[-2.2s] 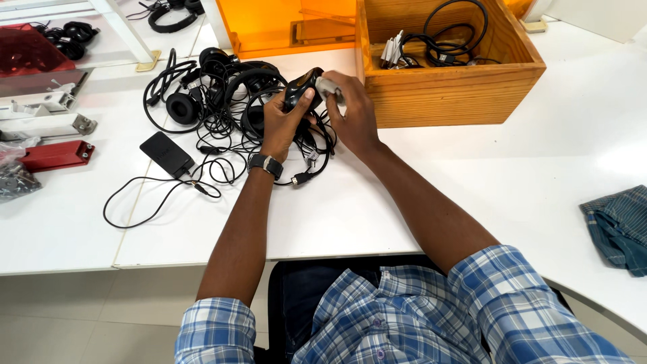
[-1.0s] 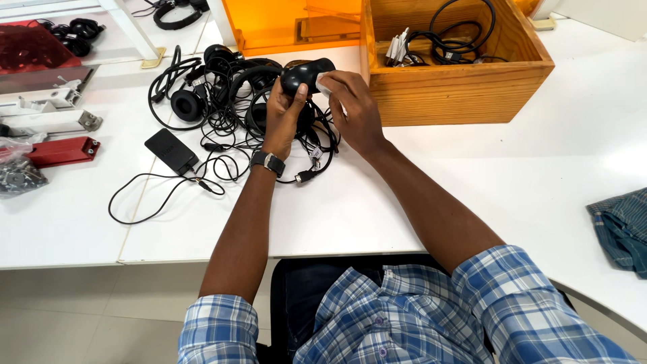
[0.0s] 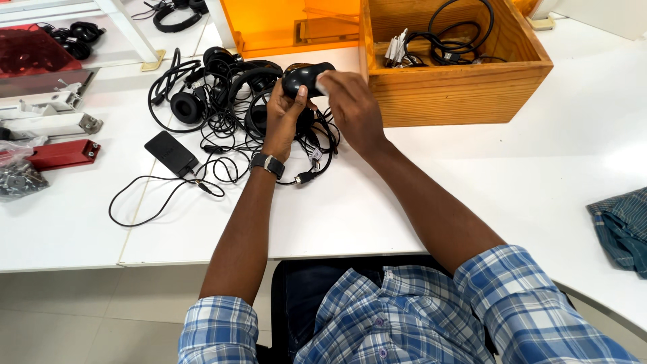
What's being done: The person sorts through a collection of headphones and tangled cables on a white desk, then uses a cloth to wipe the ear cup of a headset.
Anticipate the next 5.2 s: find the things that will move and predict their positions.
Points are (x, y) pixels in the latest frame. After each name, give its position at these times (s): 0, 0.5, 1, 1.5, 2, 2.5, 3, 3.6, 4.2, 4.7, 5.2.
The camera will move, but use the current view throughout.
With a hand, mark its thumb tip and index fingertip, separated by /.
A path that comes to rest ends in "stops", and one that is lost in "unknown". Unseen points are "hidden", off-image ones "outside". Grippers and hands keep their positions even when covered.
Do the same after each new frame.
small grey-white wiping cloth: (323, 84) (331, 83) (322, 87) (319, 88) (320, 88) (320, 89) (332, 81) (319, 84) (337, 84) (324, 84) (341, 78)
right hand: (331, 89)/(321, 76) (336, 89)/(329, 74) (331, 94)/(322, 80) (327, 97)/(318, 84) (329, 97)/(320, 83) (328, 97)/(319, 82) (339, 86)/(331, 72) (328, 93)/(316, 81) (339, 84)/(330, 71) (332, 90)/(321, 76) (339, 80)/(336, 62)

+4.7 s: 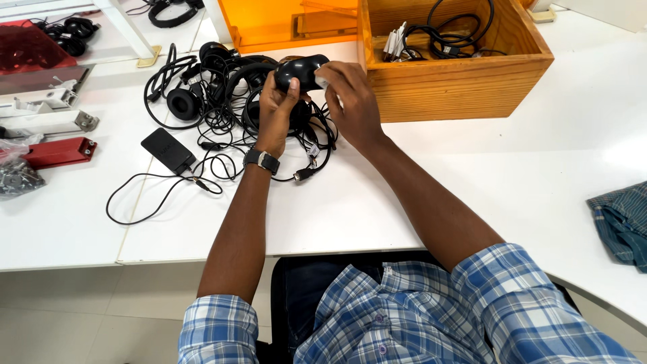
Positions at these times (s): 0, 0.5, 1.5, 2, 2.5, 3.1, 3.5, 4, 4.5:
black wired computer mouse: (301, 73) (307, 76) (300, 81) (303, 88) (299, 86) (309, 77) (297, 78) (325, 94) (294, 84)
small grey-white wiping cloth: (322, 80) (340, 73) (319, 82) (333, 81) (320, 79) (330, 75) (311, 83) (335, 67) (312, 83)
left hand: (297, 80)/(299, 70) (313, 90)/(302, 76) (294, 81)/(294, 70) (304, 82)/(293, 83) (294, 79)/(304, 71) (312, 90)/(296, 54) (312, 91)/(304, 64) (314, 89)/(321, 75) (274, 83)/(302, 79)
right hand: (330, 86)/(319, 72) (337, 76)/(334, 56) (315, 99)/(308, 79) (332, 84)/(328, 66) (318, 97)/(302, 82) (332, 80)/(328, 61) (318, 93)/(308, 74) (342, 76)/(333, 58) (309, 110)/(295, 101)

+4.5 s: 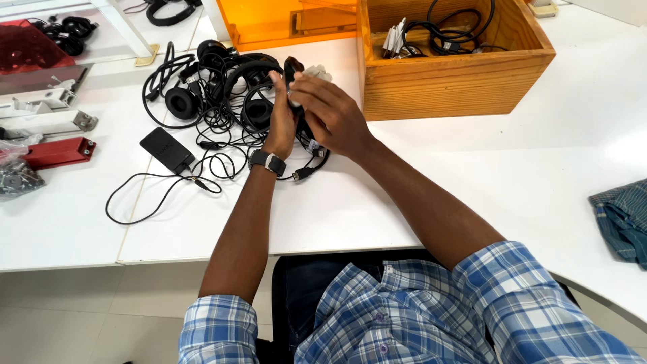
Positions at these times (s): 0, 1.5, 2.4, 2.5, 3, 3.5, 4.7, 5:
black wired computer mouse: (294, 81) (311, 89) (292, 80) (294, 81) (312, 102) (308, 99) (304, 94) (290, 95)
small grey-white wiping cloth: (311, 80) (317, 81) (308, 90) (308, 91) (320, 77) (314, 80) (327, 85) (318, 93)
left hand: (273, 80)/(302, 75) (303, 83)/(309, 67) (267, 78)/(291, 74) (271, 79)/(295, 76) (298, 84)/(314, 99) (294, 76)/(312, 97) (284, 69)/(301, 81) (255, 63)/(289, 78)
right hand: (309, 107)/(295, 98) (324, 88)/(313, 74) (305, 114)/(294, 106) (306, 115)/(294, 106) (329, 81)/(315, 69) (326, 89)/(311, 76) (328, 84)/(319, 61) (313, 99)/(306, 68)

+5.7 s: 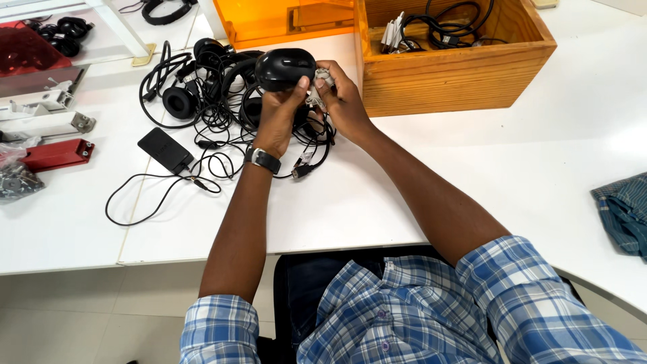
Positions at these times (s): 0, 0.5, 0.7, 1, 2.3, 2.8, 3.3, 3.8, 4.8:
black wired computer mouse: (285, 69) (269, 71) (257, 64) (240, 67) (244, 70) (248, 71) (255, 75) (286, 75) (316, 76)
small grey-white wiping cloth: (319, 87) (311, 87) (309, 93) (312, 94) hidden (366, 134) stops
left hand: (306, 82)/(308, 77) (300, 73)/(311, 72) (283, 68)/(294, 65) (260, 63)/(273, 60) (282, 73)/(284, 67) (283, 70)/(284, 67) (300, 79)/(299, 75) (322, 91)/(326, 83) (308, 91)/(317, 98)
right hand: (315, 80)/(310, 70) (301, 89)/(296, 78) (299, 89)/(295, 84) (298, 86)/(299, 88) (340, 119)/(341, 123) (320, 90)/(322, 89) (311, 83)/(311, 83) (322, 66)/(321, 69) (331, 58)/(321, 44)

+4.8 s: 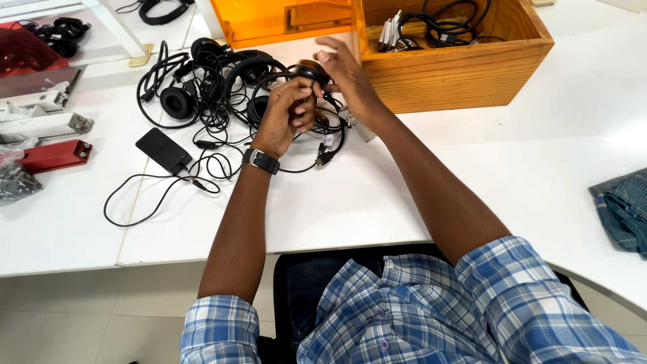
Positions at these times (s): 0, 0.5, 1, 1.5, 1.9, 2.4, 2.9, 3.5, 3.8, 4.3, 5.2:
black wired computer mouse: (311, 74) (333, 115) (370, 140) stops
left hand: (305, 90)/(314, 96) (309, 89)/(309, 86) (323, 110)/(322, 100) (315, 96)/(310, 92) (314, 92)/(307, 88) (311, 89)/(319, 89) (312, 95)/(317, 95) (310, 96)/(314, 97) (307, 97)/(311, 97) (303, 91)/(309, 85) (308, 100)/(308, 98)
right hand: (327, 56)/(318, 42) (312, 89)/(322, 99) (327, 108)/(339, 112) (326, 104)/(320, 95) (320, 88)/(320, 83) (321, 89)/(331, 86) (309, 93)/(311, 80) (333, 83)/(323, 80) (336, 81)/(324, 75) (315, 88)/(317, 87) (330, 78)/(326, 69)

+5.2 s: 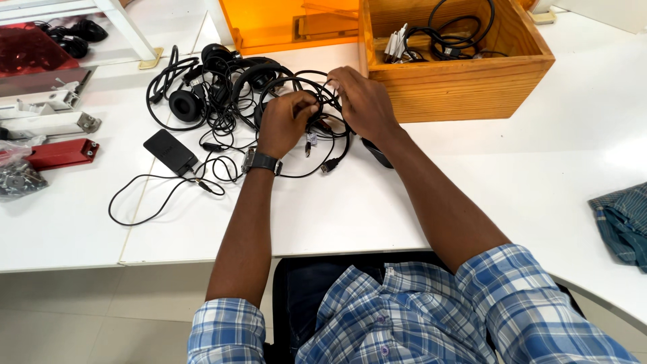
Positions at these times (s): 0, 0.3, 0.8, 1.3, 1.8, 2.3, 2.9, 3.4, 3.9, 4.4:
left hand: (315, 108)/(315, 106) (303, 84)/(302, 80) (315, 93)/(313, 87) (315, 95)/(315, 100) (300, 84)/(302, 80) (308, 86)/(311, 99) (303, 86)/(299, 87) (308, 89)/(306, 86) (306, 83)/(304, 87) (305, 91)/(304, 89)
right hand: (337, 87)/(333, 79) (336, 87)/(333, 84) (315, 91)/(316, 89) (336, 78)/(335, 75) (320, 90)/(324, 93) (337, 66)/(331, 72) (341, 79)/(337, 49) (308, 99)/(313, 84) (323, 79)/(328, 79) (347, 68)/(346, 70)

